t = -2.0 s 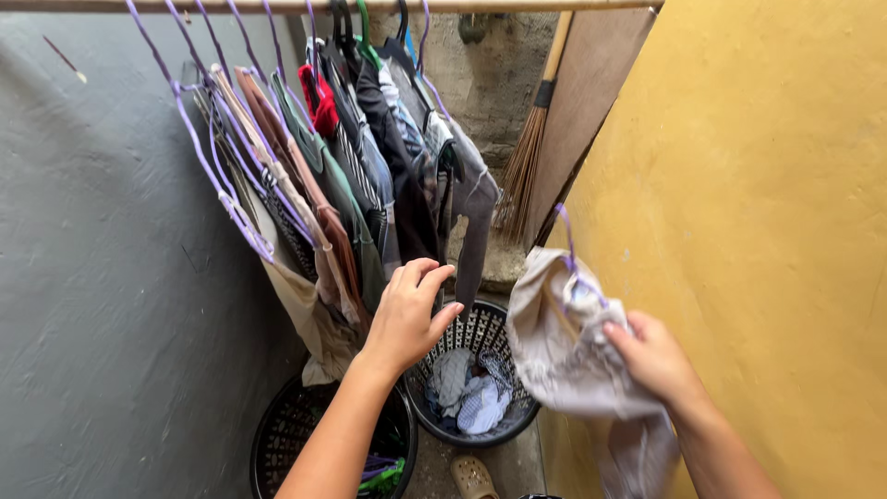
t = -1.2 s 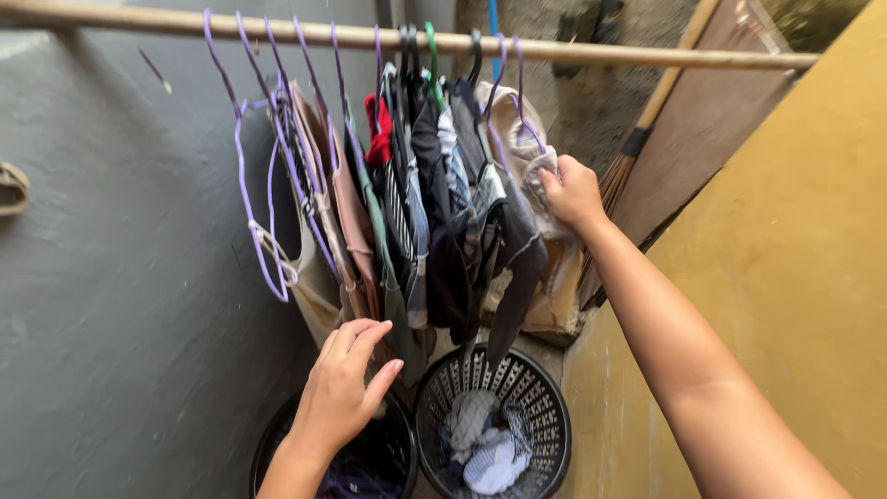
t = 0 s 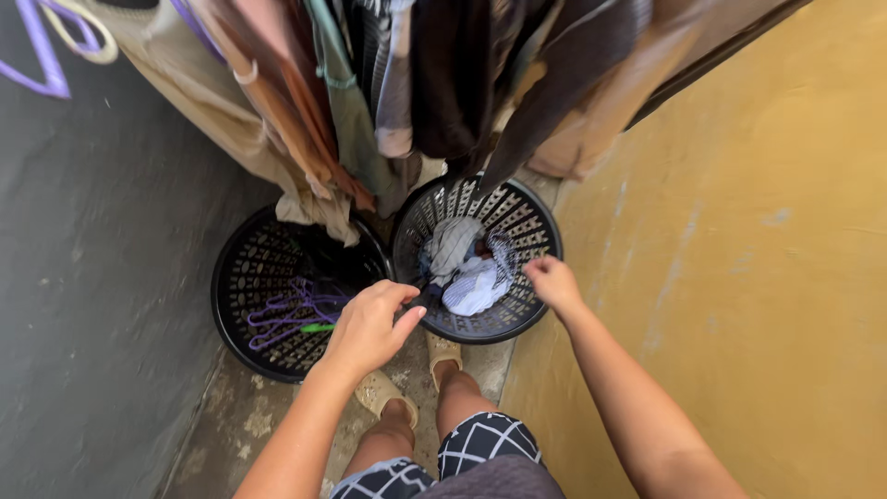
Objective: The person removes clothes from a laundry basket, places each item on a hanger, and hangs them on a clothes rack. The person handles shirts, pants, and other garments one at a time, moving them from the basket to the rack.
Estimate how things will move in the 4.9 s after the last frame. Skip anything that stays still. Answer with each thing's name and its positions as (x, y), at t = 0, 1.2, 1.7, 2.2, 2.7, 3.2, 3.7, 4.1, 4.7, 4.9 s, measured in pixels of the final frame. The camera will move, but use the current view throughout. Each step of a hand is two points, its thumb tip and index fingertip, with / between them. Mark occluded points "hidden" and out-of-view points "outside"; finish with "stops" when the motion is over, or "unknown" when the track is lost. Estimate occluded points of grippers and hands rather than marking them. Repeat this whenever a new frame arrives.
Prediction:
grey striped garment: (452, 245) (449, 237) (454, 315) (368, 354) (342, 377) (313, 369) outside outside outside outside
purple hanger: hidden hidden hidden hidden (276, 309) (248, 281) (274, 313) (186, 412) outside outside
left hand: (421, 311)/(414, 292) (401, 307)/(388, 284) (410, 329)/(386, 315) (334, 404)/(329, 405) (334, 421)/(329, 425) (280, 398)/(284, 390) outside unknown
right hand: (526, 267)/(529, 266) (475, 254)/(488, 244) (481, 283)/(503, 269) (334, 311)/(333, 289) (314, 317)/(319, 311) (377, 371)/(380, 359) (298, 334)/(299, 331) (141, 401)/(133, 392) outside outside

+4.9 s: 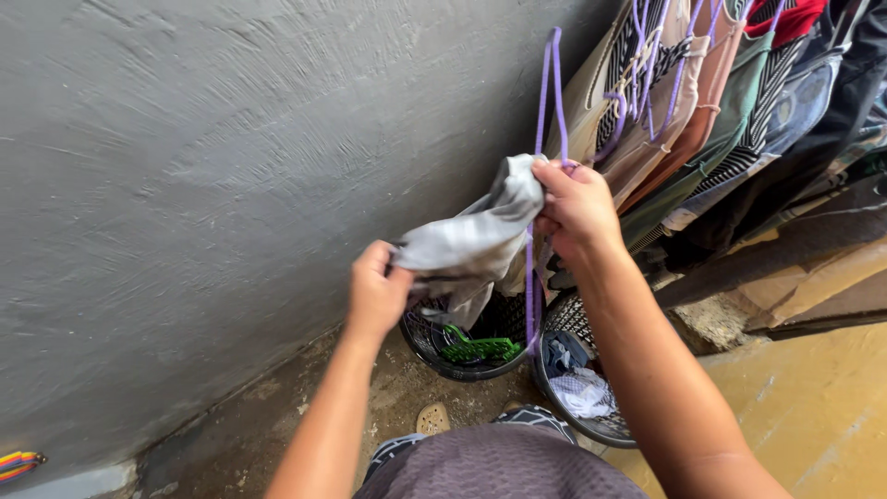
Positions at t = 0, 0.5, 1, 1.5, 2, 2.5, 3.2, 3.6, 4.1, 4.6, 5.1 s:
grey striped garment: (468, 247) (440, 247) (492, 268) (490, 310) (464, 279) (469, 293) (425, 289) (429, 261) (452, 256) (421, 288) (414, 288)
purple hanger: (546, 187) (534, 182) (474, 187) (576, 257) (493, 257) (496, 197) (477, 220) (479, 176) (505, 205) (521, 207) (455, 249)
left hand: (412, 254)/(410, 255) (386, 224)/(375, 216) (402, 213)/(414, 260) (447, 263)/(453, 255) (427, 285)/(436, 279) (478, 265)/(444, 260) (414, 219)/(425, 221) (368, 222)/(363, 201) (415, 190)/(415, 187) (416, 198)/(404, 200) (298, 210)/(287, 211)
right hand: (539, 162)/(539, 174) (526, 163)/(532, 179) (503, 214)/(509, 223) (589, 240)/(574, 249) (485, 239)/(481, 225) (470, 224)/(485, 216) (455, 267)/(462, 237) (511, 196)/(517, 183) (518, 204)/(521, 198) (574, 195)/(562, 222) (484, 237)/(495, 257)

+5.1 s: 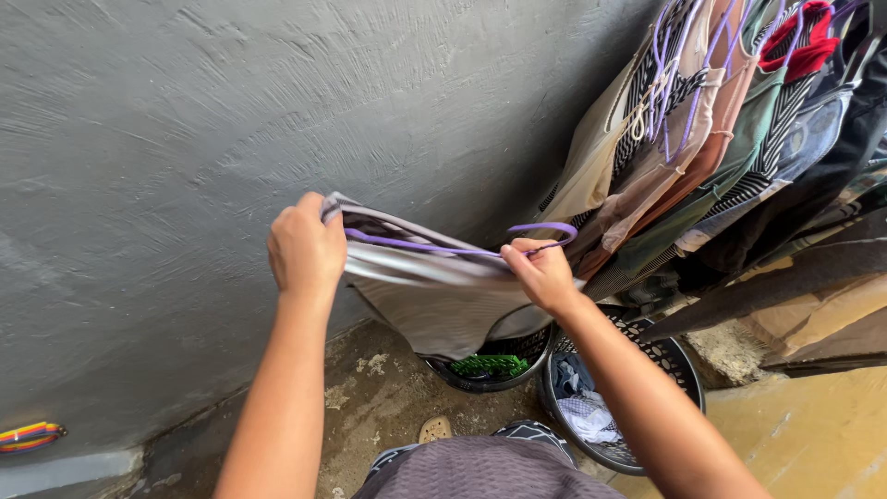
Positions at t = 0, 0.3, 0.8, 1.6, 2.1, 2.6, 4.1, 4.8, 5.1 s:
grey striped garment: (437, 291) (463, 297) (489, 285) (492, 265) (522, 275) (668, 391) outside (885, 284) (723, 337)
purple hanger: (478, 256) (491, 251) (510, 237) (506, 198) (563, 198) (763, 304) outside outside hidden
left hand: (335, 211)/(325, 212) (403, 238)/(392, 225) (441, 231)/(421, 229) (419, 200)/(396, 203) (476, 181)/(450, 180) (682, 238)/(680, 209) (771, 239)/(787, 196) (727, 249)/(735, 213) (674, 295)/(674, 272)
right hand: (506, 248)/(515, 267) (485, 239)/(501, 249) (501, 212)/(522, 220) (655, 217)/(644, 195) (673, 272)/(667, 245) (858, 438)/(835, 428) outside outside outside

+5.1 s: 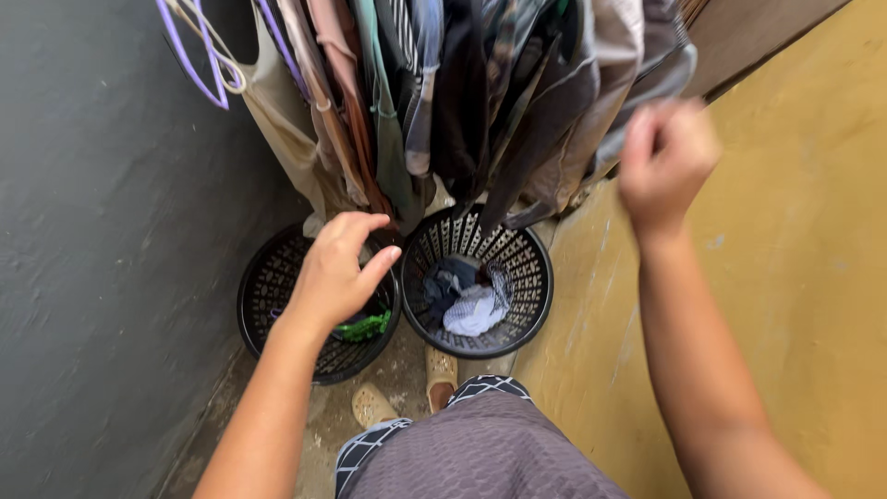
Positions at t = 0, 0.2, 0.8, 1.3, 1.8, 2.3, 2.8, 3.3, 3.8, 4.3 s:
blue denim shorts: (452, 279) (452, 279) (452, 279) (474, 274) (485, 272) (438, 280) (384, 335) (345, 358) (322, 381) (219, 445)
left hand: (393, 252)/(383, 221) (408, 283)/(399, 257) (421, 329)/(416, 310) (405, 298)/(399, 286) (396, 294)/(389, 281) (427, 291)/(402, 278) (373, 348)/(361, 334) (300, 412)/(289, 400) (265, 446)/(260, 437) outside
right hand: (645, 116)/(646, 129) (544, 243)/(551, 247) (491, 336)/(499, 318) (469, 294)/(476, 279) (483, 292)/(484, 291) (474, 301)/(480, 298) (456, 326)/(462, 314) (392, 343)/(398, 346) (379, 350)/(378, 345) (242, 454)/(228, 439)

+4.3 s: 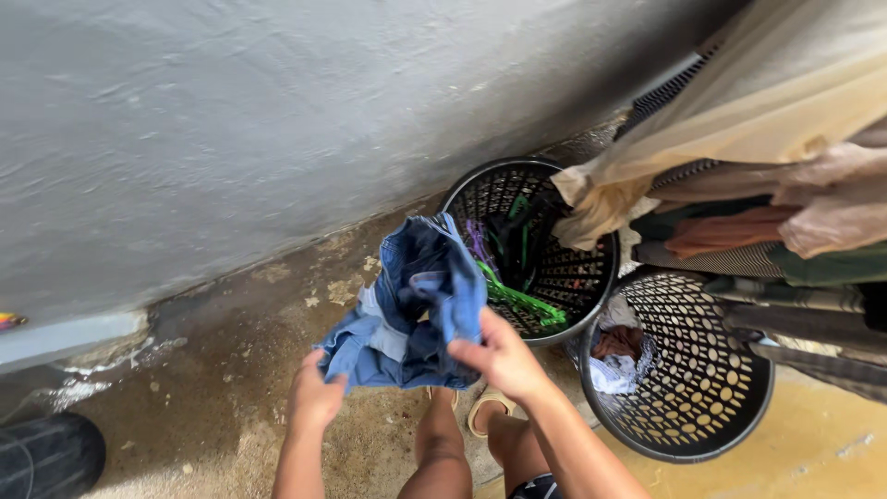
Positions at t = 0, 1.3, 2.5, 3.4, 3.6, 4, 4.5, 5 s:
blue denim shorts: (413, 312) (300, 295) (384, 362) (478, 361) (480, 354) (503, 342) (477, 442) outside
purple hanger: hidden (468, 238) (497, 363) (510, 374) (505, 365) (505, 355) (476, 356) (516, 449)
left hand: (345, 371)/(316, 343) (294, 349)/(295, 366) (358, 271)/(358, 298) (461, 188)/(469, 254) (469, 196)/(447, 260) (425, 279)/(475, 251) (523, 319)/(476, 299) (596, 283)/(504, 320)
right hand: (450, 348)/(443, 320) (460, 246)/(471, 248) (753, 365)/(744, 415) (733, 380)/(730, 426) (714, 378)/(711, 421) (719, 361)/(723, 403) (694, 332)/(676, 339) (566, 451)/(581, 433)

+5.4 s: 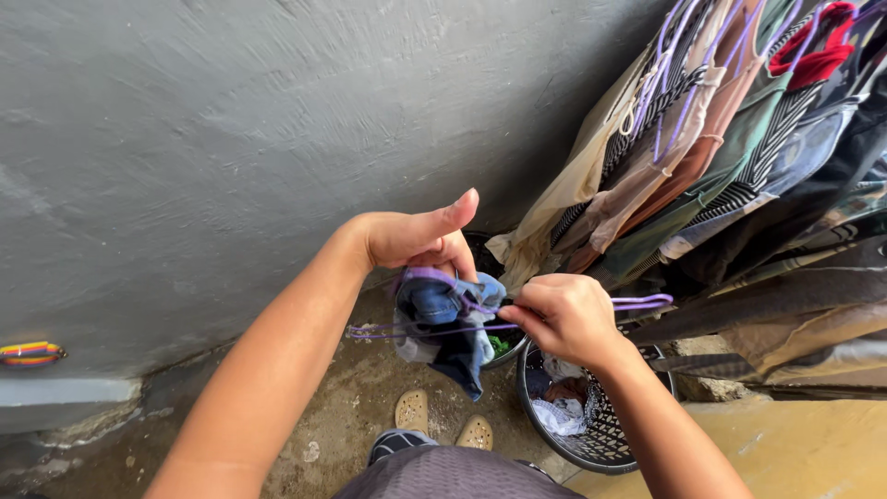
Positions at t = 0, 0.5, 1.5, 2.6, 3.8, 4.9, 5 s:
blue denim shorts: (446, 322) (455, 339) (503, 290) (453, 273) (524, 283) outside outside
purple hanger: (478, 316) (500, 315) (606, 299) (527, 222) (552, 269) outside outside
left hand: (465, 197)/(468, 293) (400, 243)/(417, 246) (432, 245)/(442, 232) (466, 205)/(449, 202) (501, 235)/(499, 222) (785, 356)/(834, 327) (827, 345)/(877, 312)
right hand: (502, 313)/(525, 309) (530, 296)/(553, 293) (639, 281)/(655, 287) (531, 288)/(525, 287) (602, 310)/(589, 275) outside outside

